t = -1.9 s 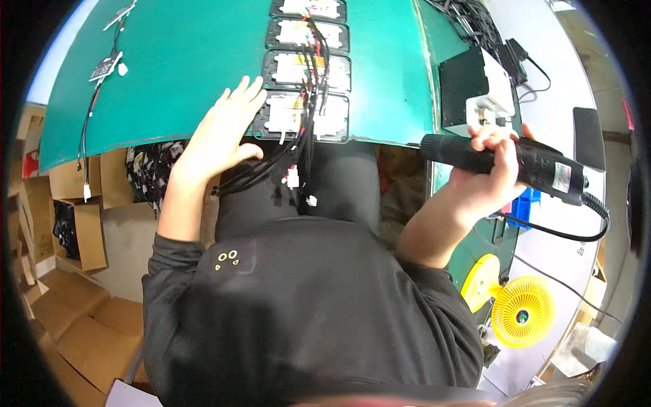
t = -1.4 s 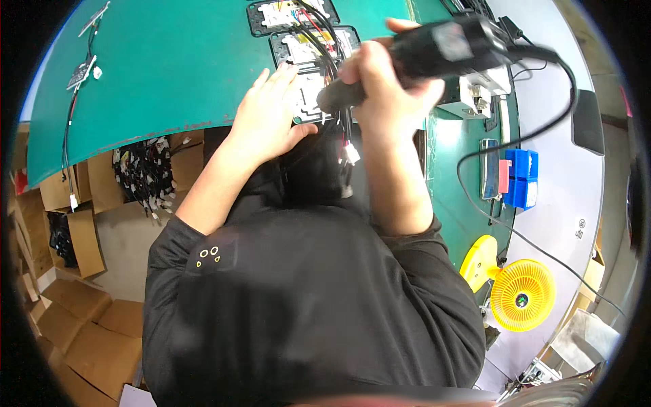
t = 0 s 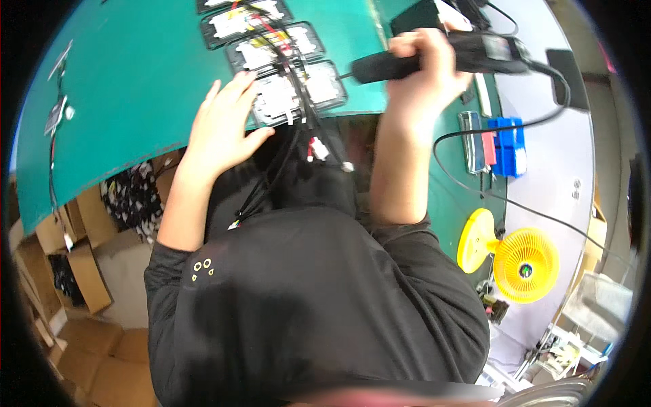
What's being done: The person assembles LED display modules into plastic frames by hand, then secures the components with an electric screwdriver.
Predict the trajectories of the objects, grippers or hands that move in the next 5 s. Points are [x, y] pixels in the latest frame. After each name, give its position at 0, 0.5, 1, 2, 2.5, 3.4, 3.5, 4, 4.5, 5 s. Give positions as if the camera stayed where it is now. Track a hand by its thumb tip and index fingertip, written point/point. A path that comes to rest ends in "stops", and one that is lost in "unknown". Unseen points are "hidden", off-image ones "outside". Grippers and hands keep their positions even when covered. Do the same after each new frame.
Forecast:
black electric screwdriver: [439, 57] [503, 74] [398, 30] [293, 32] [326, 27] [498, 73] [501, 89] [352, 37] [248, 47] [269, 48]
wired display module in black frame: [298, 94] [348, 98] [314, 104] [297, 102] [309, 104] [298, 101] stops
wired display module in black frame: [245, 21] [245, 21] [245, 21] [245, 21] [245, 21] [241, 26] [249, 28] [216, 86] [206, 91] [199, 88]
wired display module in black frame: [226, 3] [226, 3] [226, 3] hidden hidden outside outside [162, 100] [160, 104] [160, 104]
left hand: [261, 128]/[257, 83] [288, 137]/[271, 97] [273, 125]/[275, 107] [270, 125]/[275, 106] [270, 122]/[274, 108] [210, 29]/[202, 7] [210, 33]/[198, 20] [198, 123]/[182, 113] [221, 145]/[207, 126] [221, 134]/[208, 129]
right hand: [426, 31]/[442, 21] [498, 54]/[510, 58] [352, 10]/outside [255, 34]/[264, 20] [291, 19]/[301, 9] [496, 54]/[504, 58] [498, 68]/[508, 72] [298, 33]/[316, 5] [201, 64]/[214, 42] [210, 66]/[229, 25]

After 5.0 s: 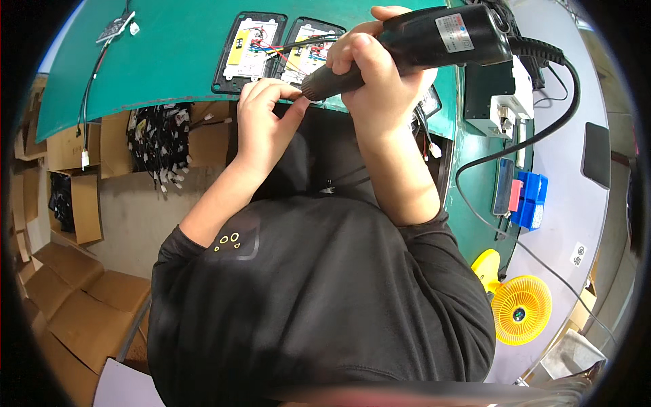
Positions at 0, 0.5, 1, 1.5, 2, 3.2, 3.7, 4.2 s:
black electric screwdriver: [407, 51] [406, 57] [405, 49] [389, 44] [371, 44] [504, 59] [262, 2] [258, 6]
wired display module in black frame: [308, 53] [310, 55] [313, 58] [307, 59] [313, 58] [288, 65] stops
wired display module in black frame: [250, 53] [250, 53] [250, 53] [250, 53] [250, 53] [248, 49] [241, 51] [235, 51]
left hand: [304, 104]/[295, 95] [297, 104]/[293, 95] [299, 106]/[300, 86] [299, 103]/[299, 91] [300, 98]/[297, 91] [281, 116]/[281, 87] [277, 114]/[281, 88] [277, 111]/[278, 89]
right hand: [351, 38]/[375, 13] [351, 43]/[378, 16] [348, 40]/[374, 16] [340, 39]/[366, 19] [324, 35]/[342, 15] [492, 39]/[508, 19] [242, 7]/outside [231, 40]/[235, 13]

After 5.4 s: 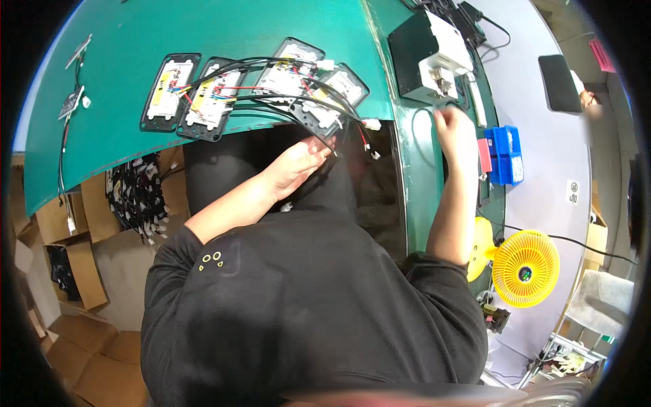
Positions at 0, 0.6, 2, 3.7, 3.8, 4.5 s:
wired display module in black frame: [331, 100] [338, 100] [247, 113] hidden hidden hidden
wired display module in black frame: [288, 73] [294, 72] [266, 69] hidden hidden hidden
wired display module in black frame: [212, 98] [220, 94] [183, 104] hidden hidden hidden
wired display module in black frame: [170, 92] [175, 88] [152, 87] hidden hidden hidden
left hand: [323, 154]/[333, 135] [355, 136]/[375, 125] [230, 114]/[243, 115] [170, 218]/[169, 214] [176, 220]/[175, 215] [175, 226]/[173, 219]
right hand: [433, 113]/[443, 117] [445, 34]/[456, 24] [298, 212]/[272, 201] [215, 6]/outside outside outside

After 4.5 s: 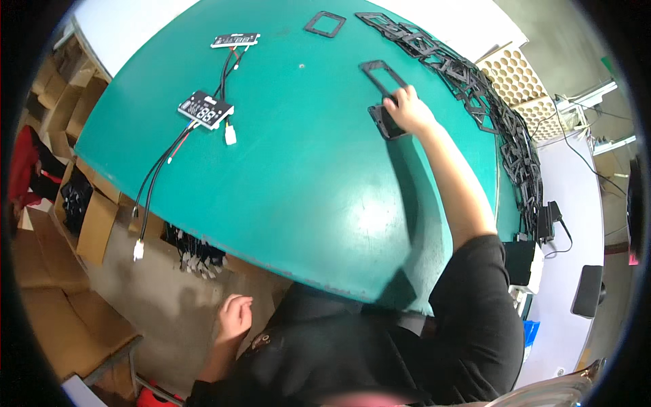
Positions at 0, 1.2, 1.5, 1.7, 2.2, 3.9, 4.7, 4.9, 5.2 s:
empty black plastic frame: [384, 79] [440, 235] [452, 225] [432, 233] [410, 234] [454, 244] stops
empty black plastic frame: [389, 120] [395, 275] [396, 276] [397, 275] [398, 278] [447, 286] stops
LED display module with cables: [205, 109] [205, 109] [205, 109] [205, 109] [205, 109] [225, 82] [307, 240] [311, 238] [233, 229]
LED display module with cables: [235, 40] [235, 40] [235, 40] [235, 40] [235, 40] [235, 40] [329, 151] [329, 138] [326, 131]
left hand: [244, 305]/[247, 301] [360, 302]/[373, 289] [362, 301]/[374, 291] [363, 299]/[375, 288] [360, 302]/[370, 292] [218, 86]/[200, 84] [278, 246]/[283, 231] [289, 240]/[288, 232] [227, 229]/[222, 229]
right hand: [384, 103]/[395, 96] [469, 244]/[464, 241] [474, 214]/[471, 203] [420, 208]/[416, 192] [413, 245]/[423, 222] [454, 264]/[460, 261] [400, 247]/[410, 222] [349, 188]/[355, 155] [342, 167]/[350, 150]

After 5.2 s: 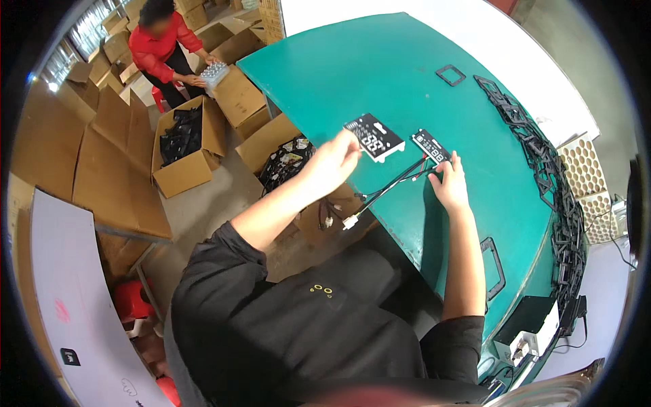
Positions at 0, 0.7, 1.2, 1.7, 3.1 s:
black electric screwdriver: [474, 397] [474, 397] [474, 397] [474, 397] [542, 369]
LED display module with cables: [374, 137] [433, 171] [440, 201] hidden [467, 198]
LED display module with cables: [431, 148] [433, 190] [428, 204] [444, 166] [488, 160]
left hand: [356, 152]/[353, 150] [419, 176]/[416, 167] [412, 205]/[416, 200] [425, 150]/[426, 157] [461, 154]/[488, 130]
right hand: [432, 177]/[442, 167] [429, 203]/[445, 195] [424, 246]/[445, 230] [440, 362]/[454, 365] [550, 357]/[552, 361]

